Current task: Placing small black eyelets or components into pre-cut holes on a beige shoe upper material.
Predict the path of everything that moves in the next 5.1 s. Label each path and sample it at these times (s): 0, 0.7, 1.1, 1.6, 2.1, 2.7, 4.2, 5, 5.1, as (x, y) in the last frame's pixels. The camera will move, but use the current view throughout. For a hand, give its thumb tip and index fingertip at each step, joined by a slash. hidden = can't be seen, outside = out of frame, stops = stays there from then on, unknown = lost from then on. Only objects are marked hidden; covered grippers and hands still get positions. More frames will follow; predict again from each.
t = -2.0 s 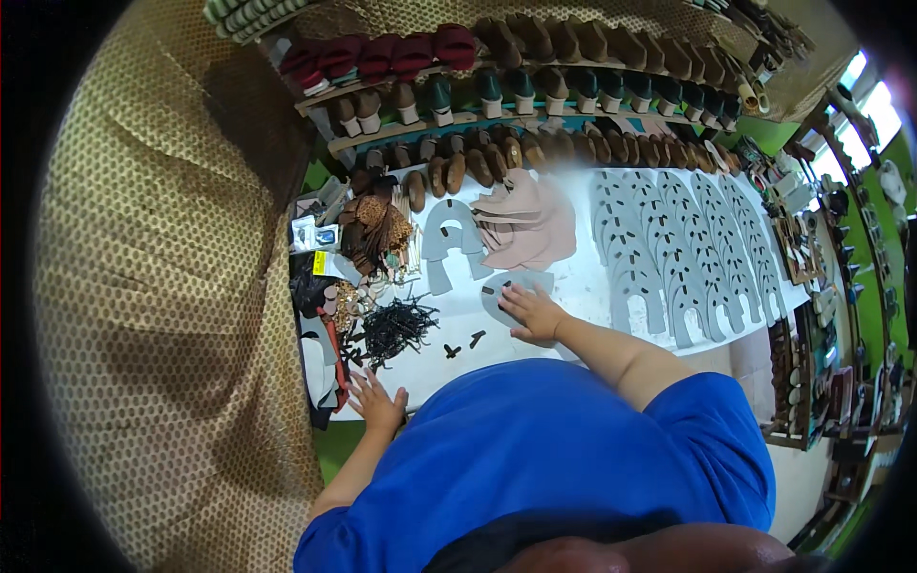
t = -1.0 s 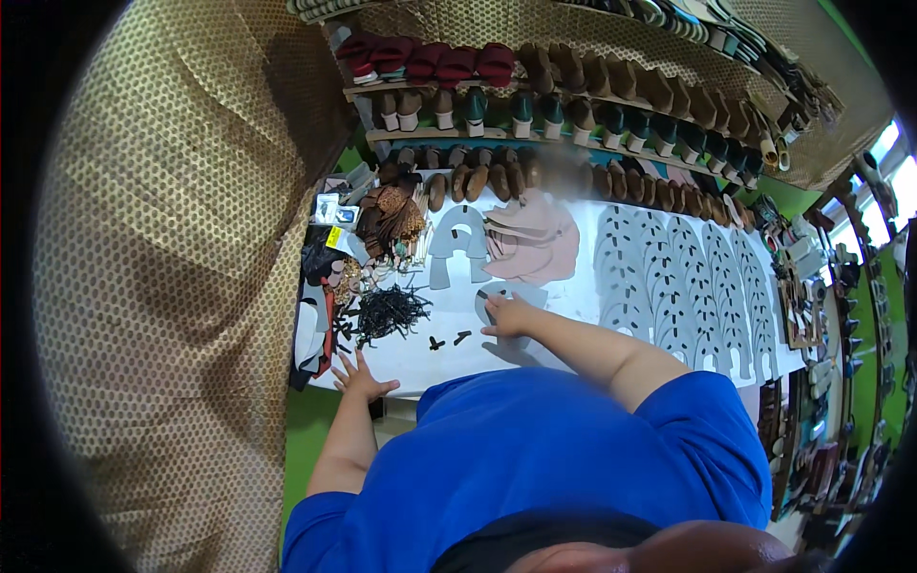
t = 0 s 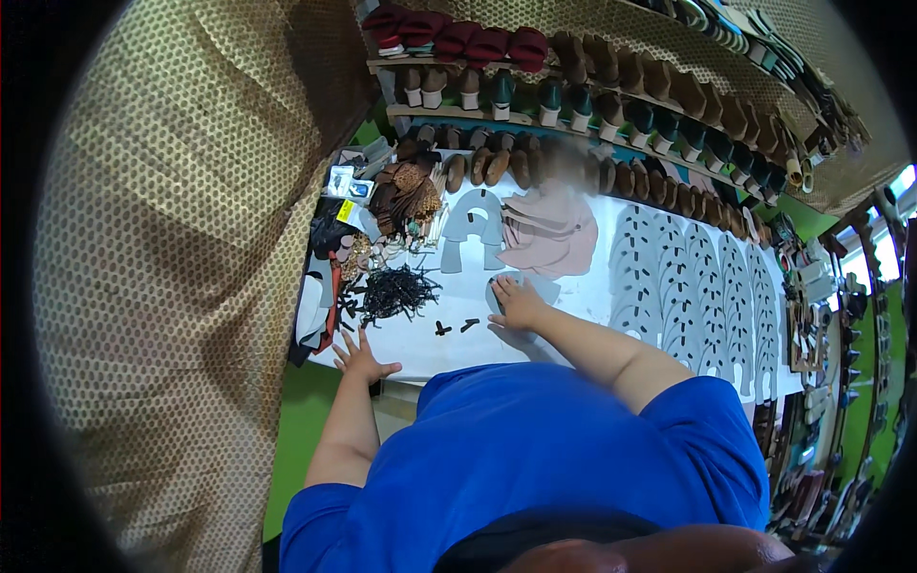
grey U-shaped shoe upper: (504, 294) (504, 294) (504, 294) (504, 294) (511, 306) (649, 334) (636, 315) stops
right hand: (493, 323)/(496, 285) (494, 324)/(495, 285) (496, 317)/(501, 278) (492, 318)/(490, 281) (505, 290)/(499, 286) (649, 336)/(645, 329) (533, 282)/(540, 256) (489, 201)/(488, 195) (491, 201)/(489, 199)

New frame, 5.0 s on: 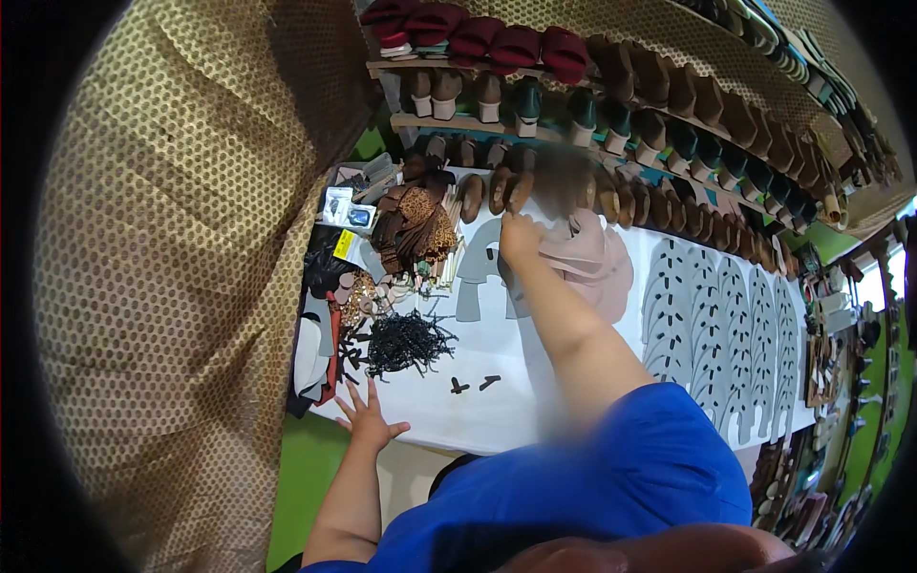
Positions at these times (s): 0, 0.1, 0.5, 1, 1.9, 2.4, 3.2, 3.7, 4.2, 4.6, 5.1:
grey U-shaped shoe upper: (494, 233) (494, 233) (491, 251) (566, 408) (540, 367) (535, 371) (540, 369) (544, 370) (544, 373) (543, 371) (551, 372)
short black strip: (493, 378) (493, 378) (493, 378) (493, 378) (503, 363) (544, 360) stops
right hand: (510, 231)/(507, 223) (512, 231)/(509, 228) (498, 248)/(498, 245) (567, 388)/(562, 382) (509, 370)/(504, 361) (548, 355)/(551, 354) (550, 371)/(546, 361) (549, 388)/(545, 365) (545, 391)/(540, 365) (549, 391)/(542, 369) (554, 388)/(547, 368)

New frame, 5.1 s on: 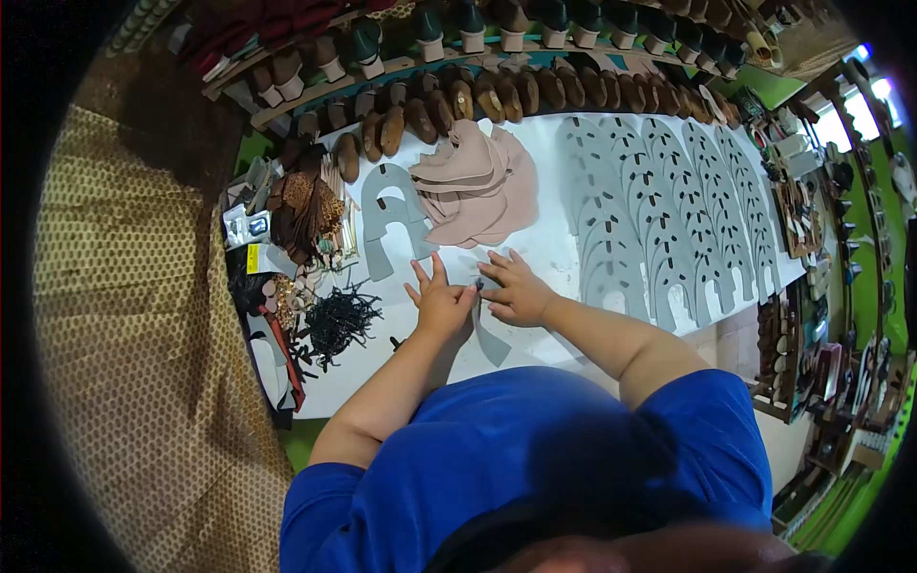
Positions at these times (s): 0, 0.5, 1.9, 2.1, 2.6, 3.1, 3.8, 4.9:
short black strip: hidden hidden hidden hidden hidden hidden (417, 327) (468, 303)
left hand: (473, 293)/(468, 293) (468, 299)/(469, 293) (462, 296)/(460, 300) (454, 295)/(451, 281) (487, 321)/(475, 288) (463, 328)/(451, 281) (381, 356)/(360, 321) (401, 345)/(389, 314)
right hand: (495, 310)/(481, 293) (493, 303)/(487, 289) (491, 298)/(477, 270) (499, 286)/(491, 255) (498, 280)/(494, 252) (498, 276)/(498, 250) (426, 331)/(422, 322) (475, 306)/(477, 301)

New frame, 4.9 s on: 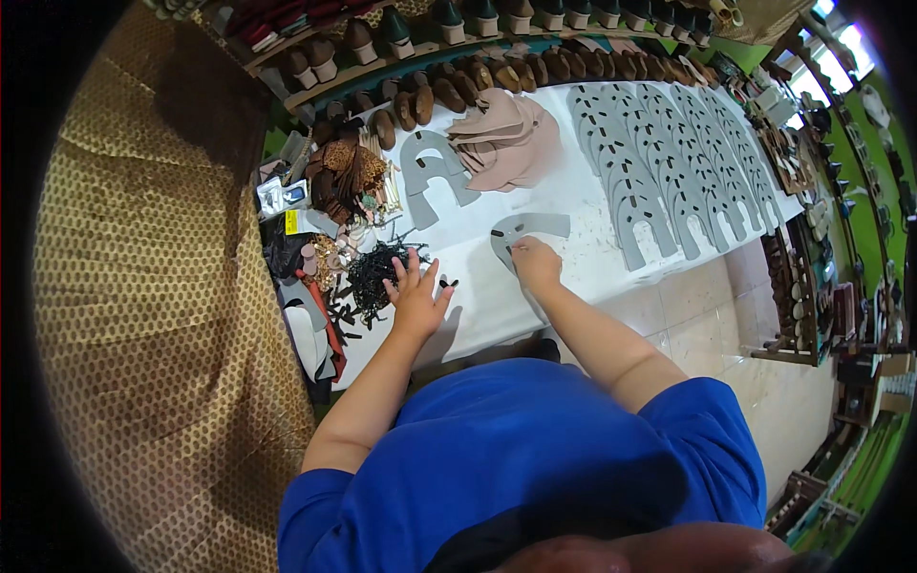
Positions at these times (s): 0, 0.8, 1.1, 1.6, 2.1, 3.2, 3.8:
left hand: (449, 292)/(434, 264) (443, 302)/(442, 290) unknown
right hand: (517, 250)/(517, 248) (516, 246)/(518, 245) (515, 249)/(515, 249) (513, 259)/(514, 259) (511, 278)/(509, 255) stops

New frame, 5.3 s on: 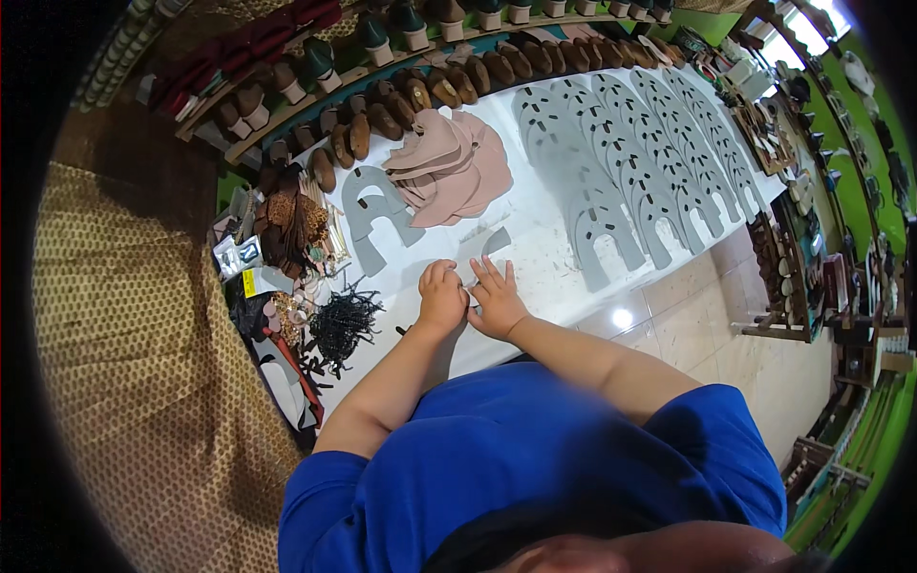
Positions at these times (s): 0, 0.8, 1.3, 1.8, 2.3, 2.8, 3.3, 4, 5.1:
grey U-shaped shoe upper: (468, 271) (467, 272) (466, 271) (462, 268) (457, 274) (463, 269) (460, 272) (455, 279) (452, 283)
short black strip: hidden hidden hidden hidden (468, 271) (465, 264) (462, 257) (442, 275) (444, 273)
short black strip: (467, 297) (464, 303) (462, 301) (457, 292) (459, 292) (459, 292) (458, 293) (446, 302) (448, 303)
left hand: (457, 286)/(457, 277) (455, 280)/(455, 278) (452, 275)/(453, 275) (459, 295)/(455, 280) (452, 283)/(441, 277) (460, 272)/(447, 268) (448, 269)/(435, 269) (434, 277)/(422, 260) (361, 386)/(324, 363)

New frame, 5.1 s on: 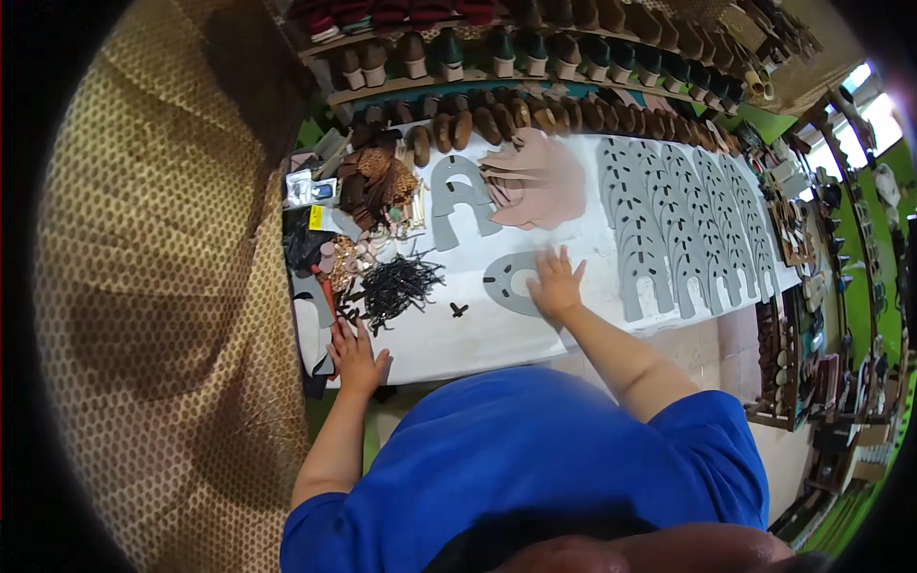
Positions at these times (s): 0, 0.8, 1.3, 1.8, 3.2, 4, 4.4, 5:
small bunch of short black strips: (348, 302) (348, 302) (348, 302) (351, 315) (452, 291) stops
left hand: (387, 352)/(360, 318) (393, 377)/(370, 332) unknown
right hand: (527, 283)/(535, 252) (472, 299)/(474, 290) (437, 298)/(440, 288) (361, 323)/(354, 303) (515, 285)/(512, 257) (484, 299)/(472, 284) (456, 292)/(460, 285) (451, 282)/(459, 282)

